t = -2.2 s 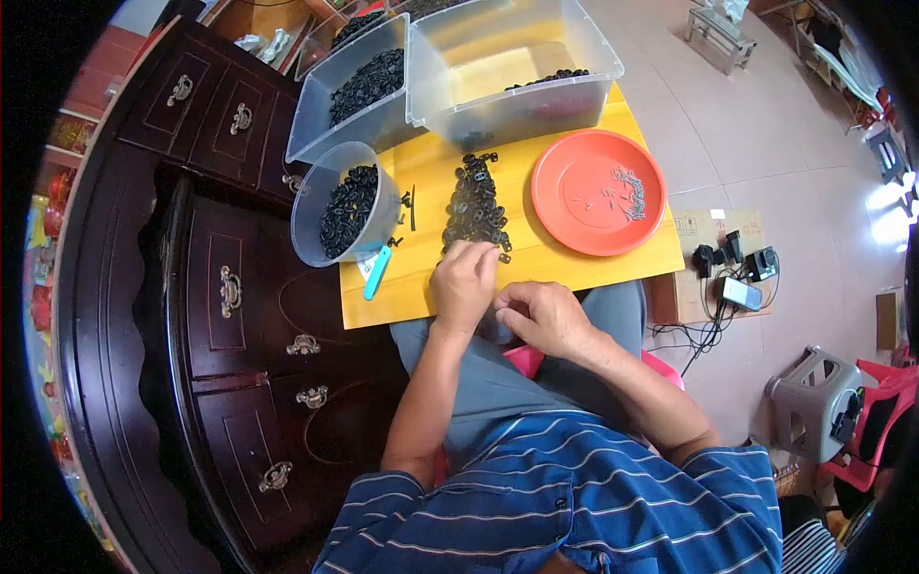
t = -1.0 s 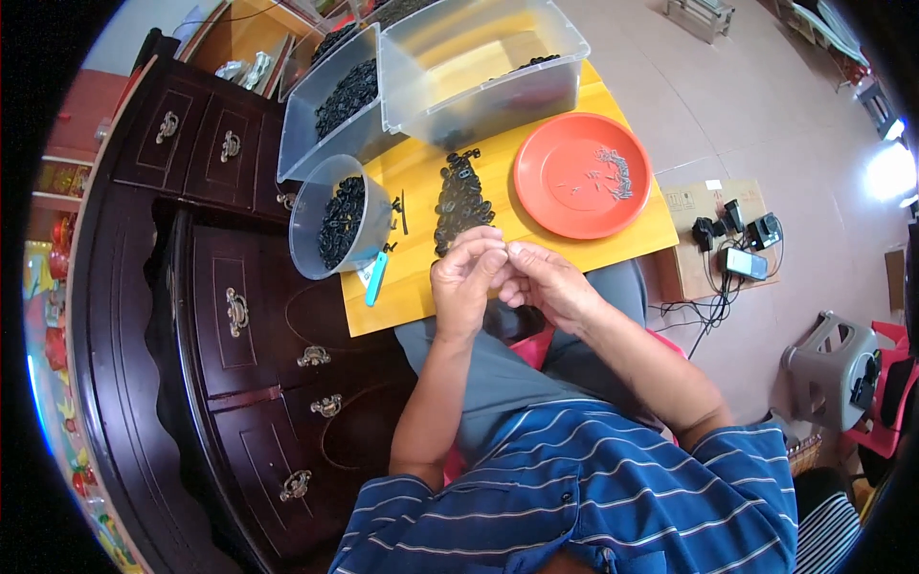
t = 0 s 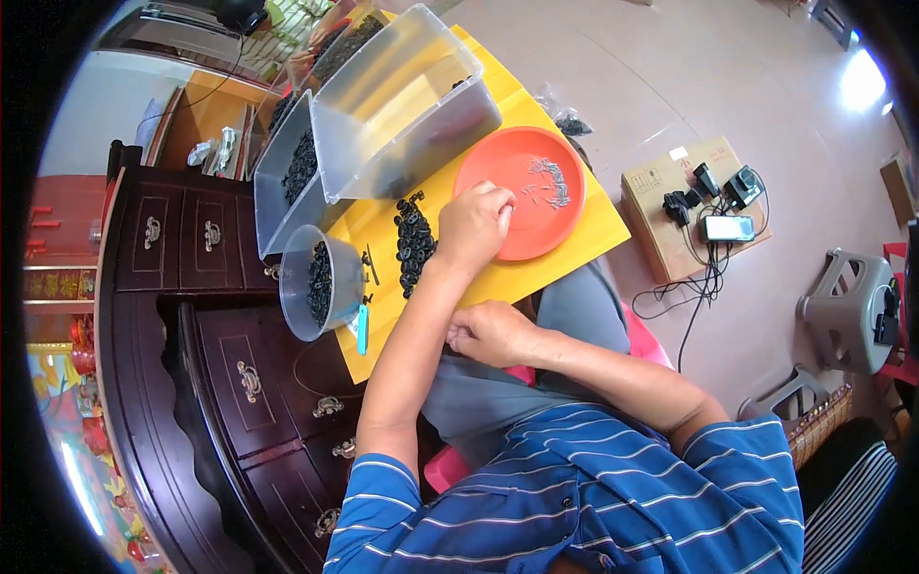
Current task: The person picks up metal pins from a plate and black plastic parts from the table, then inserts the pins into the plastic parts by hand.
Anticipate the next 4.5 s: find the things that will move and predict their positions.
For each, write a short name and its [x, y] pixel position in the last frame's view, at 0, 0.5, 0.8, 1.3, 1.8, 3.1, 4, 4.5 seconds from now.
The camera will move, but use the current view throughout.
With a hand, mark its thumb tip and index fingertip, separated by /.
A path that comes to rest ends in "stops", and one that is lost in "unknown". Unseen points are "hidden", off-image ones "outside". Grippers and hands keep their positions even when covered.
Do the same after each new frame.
left hand: [508, 209]/[510, 202] [508, 206]/[507, 204] [510, 205]/[508, 203] [508, 195]/[505, 188] [441, 234]/[445, 229] [433, 317]/[426, 301] [428, 323]/[427, 322] [428, 325]/[427, 329]
right hand: [453, 340]/[454, 337] [453, 335]/[455, 334] [454, 334]/[454, 331] [458, 328]/[457, 328] [452, 320]/[456, 317] [445, 313]/[449, 312] [436, 318]/[443, 321] [441, 313]/[442, 315]

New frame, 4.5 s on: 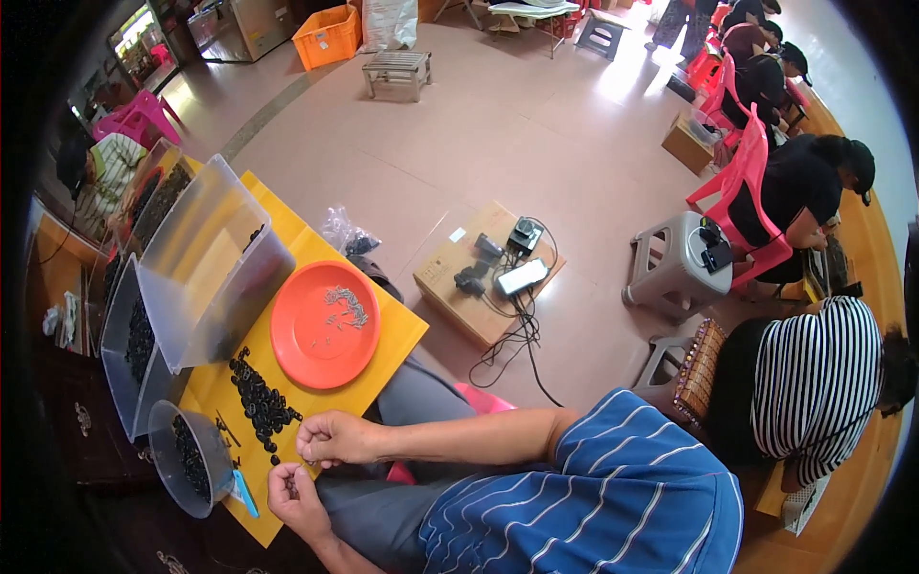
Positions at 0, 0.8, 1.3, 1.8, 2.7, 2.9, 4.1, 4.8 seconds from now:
small black plastic buckle part: hidden hidden [312, 452] [316, 454] [316, 449] [313, 442] [308, 431] [308, 439]
left hand: [298, 467]/[298, 471] [306, 455]/[306, 456] [307, 463]/[306, 464] [309, 463]/[309, 464] [314, 457]/[314, 456] [303, 453]/[298, 446] [289, 445]/[286, 438] [295, 451]/[285, 436]
right hand: [303, 453]/[305, 455] [319, 442]/[315, 436] [315, 451]/[310, 445] [321, 452]/[315, 447] [321, 448]/[315, 444] [316, 442]/[313, 437] [313, 430]/[309, 424] [312, 438]/[307, 431]

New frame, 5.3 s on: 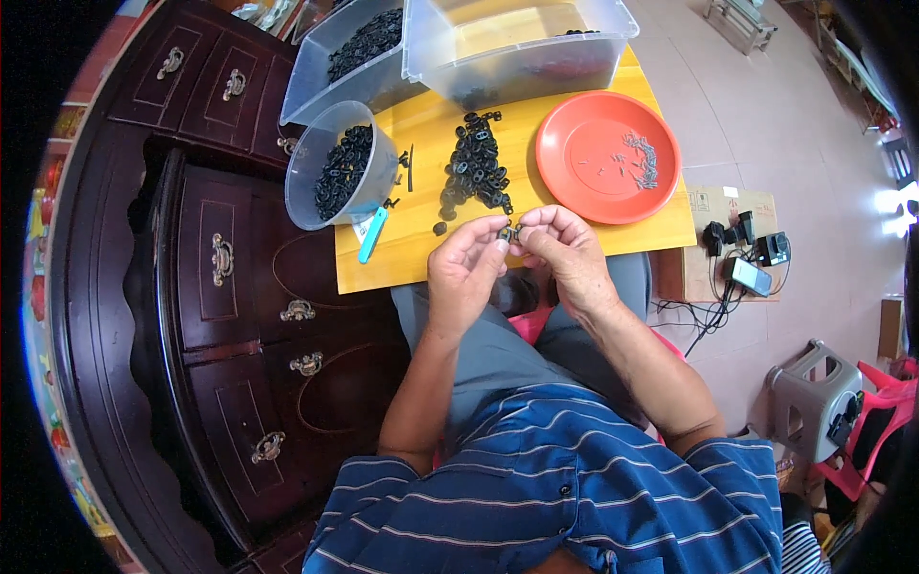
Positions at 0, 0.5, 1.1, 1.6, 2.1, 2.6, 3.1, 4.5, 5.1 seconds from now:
black oval plastic cap: [505, 234] [490, 231] [485, 230] [487, 232] [492, 235] [495, 236] [504, 236] stops
left hand: [501, 243]/[504, 221] [493, 241]/[487, 216] [482, 239]/[485, 220] [486, 237]/[484, 217] [488, 241]/[492, 218] [492, 240]/[498, 218] [498, 241]/[508, 220] [516, 250]/[512, 218] [511, 246]/[511, 220]

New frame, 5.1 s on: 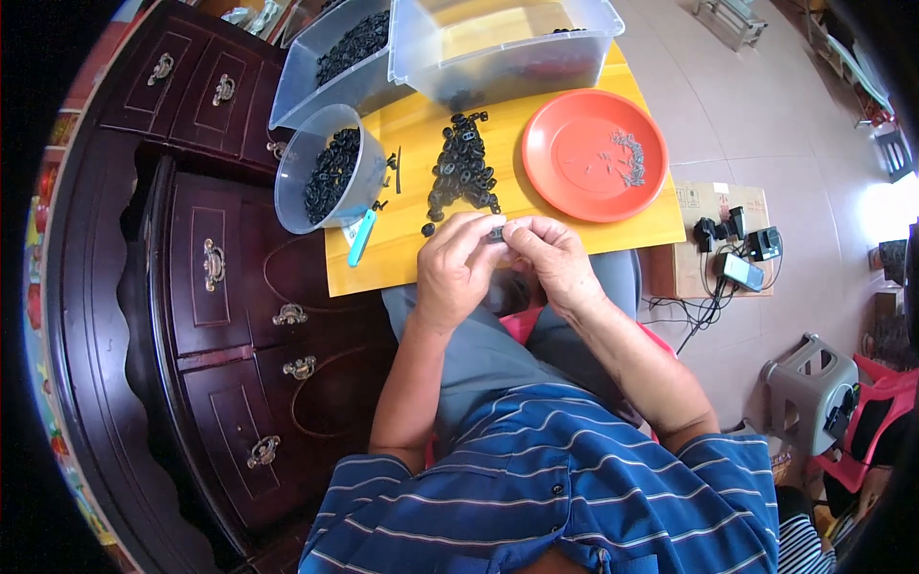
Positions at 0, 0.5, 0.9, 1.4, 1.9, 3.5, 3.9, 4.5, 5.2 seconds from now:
small black plastic buckle part: [497, 234] [498, 236] [483, 264] [430, 229] [434, 228] [431, 240] [431, 239] [418, 234] [336, 67]
black oval plastic cap: [495, 234] [497, 236] [481, 264] [430, 229] [434, 228] [431, 240] [431, 239] [418, 234] [336, 67]
left hand: [498, 246]/[497, 220] [501, 246]/[499, 222] [488, 274]/[482, 250] [428, 244]/[421, 229] [436, 236]/[433, 218] [433, 246]/[428, 229] [432, 247]/[427, 230] [416, 240]/[415, 223] [342, 74]/[339, 55]
right hand: [511, 229]/[500, 237] [510, 225]/[502, 236] [493, 254]/[491, 263] [471, 286]/[468, 293] [459, 563]/[366, 542] [470, 353]/[473, 347] [472, 353]/[474, 345] stops

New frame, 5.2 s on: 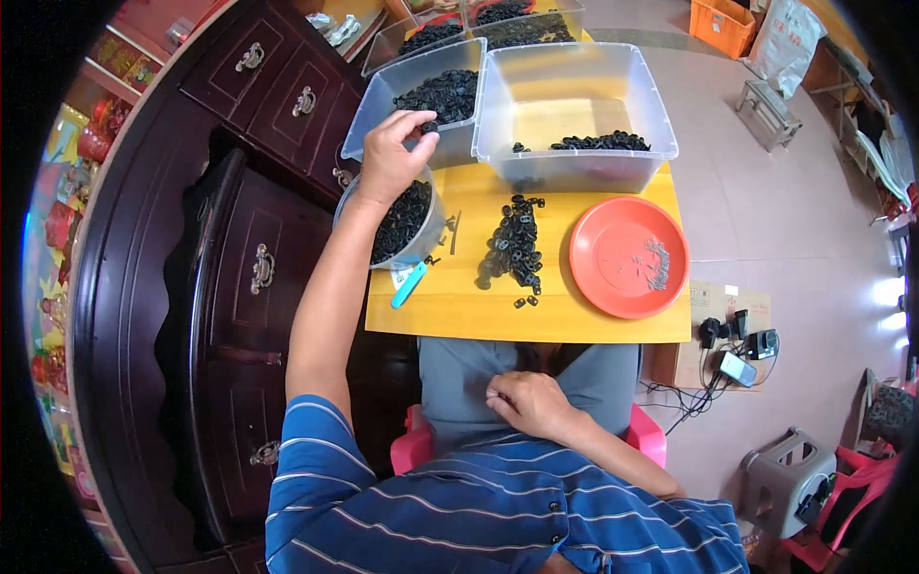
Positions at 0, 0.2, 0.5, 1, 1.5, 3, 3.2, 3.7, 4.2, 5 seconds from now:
small black plastic buckle part: [429, 126] [439, 136] [452, 174] [453, 202] [395, 104] hidden hidden hidden hidden hidden
black oval plastic cap: [429, 126] [439, 136] [452, 174] [453, 202] [395, 104] hidden hidden hidden hidden hidden
small black plastic buckle part: [520, 303] [520, 303] [520, 303] [520, 303] [520, 303] [520, 303] [520, 303] [523, 300] [504, 317] hidden
left hand: [433, 135]/[434, 116] [443, 145]/[444, 125] [455, 180]/[461, 165] [453, 210]/[461, 197] [400, 115]/[401, 98] [510, 290]/[508, 284] [511, 295]/[508, 285] [517, 304]/[513, 299] [499, 321]/[493, 320] [525, 334]/[524, 328]
right hand: [495, 403]/[498, 396] [496, 400]/[498, 394] [494, 402]/[497, 395] [493, 401]/[497, 396] [495, 404]/[498, 398] [496, 395]/[500, 390] [497, 395]/[501, 389] [497, 396]/[500, 389] [499, 369]/[503, 363] [535, 327]/[528, 329]

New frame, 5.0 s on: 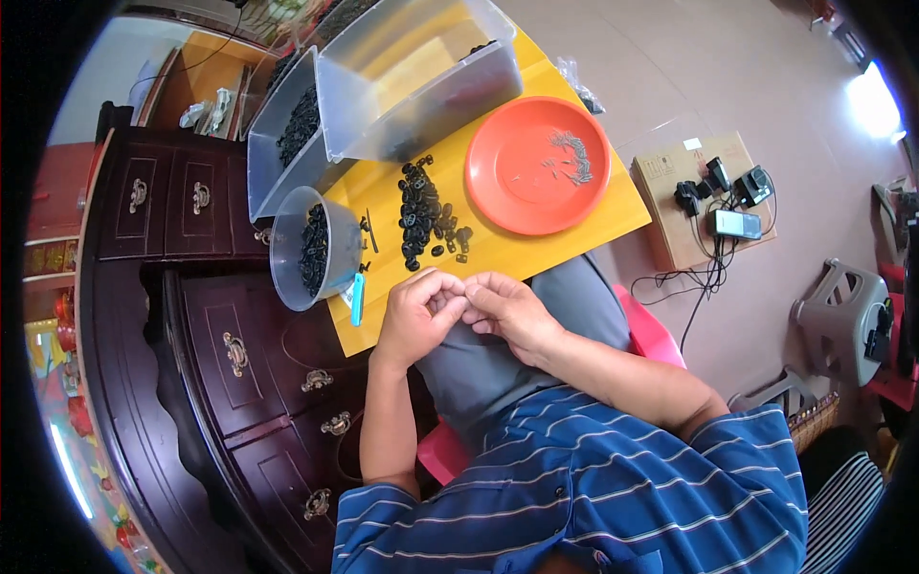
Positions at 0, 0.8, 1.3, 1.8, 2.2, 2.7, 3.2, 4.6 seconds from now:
left hand: [464, 298]/[458, 293] [532, 187]/[526, 184] [530, 185]/[523, 179] [439, 283]/[434, 277] [439, 338]/[433, 335] [438, 347]/[434, 347] [429, 345]/[430, 353] [498, 351]/[496, 356]
right hand: [470, 286]/[466, 292] [459, 306]/[456, 303] [459, 308]/[456, 305] [462, 297]/[457, 297] [449, 330]/[447, 336] [444, 334]/[449, 343] [438, 343]/[445, 341] [539, 189]/[546, 186]

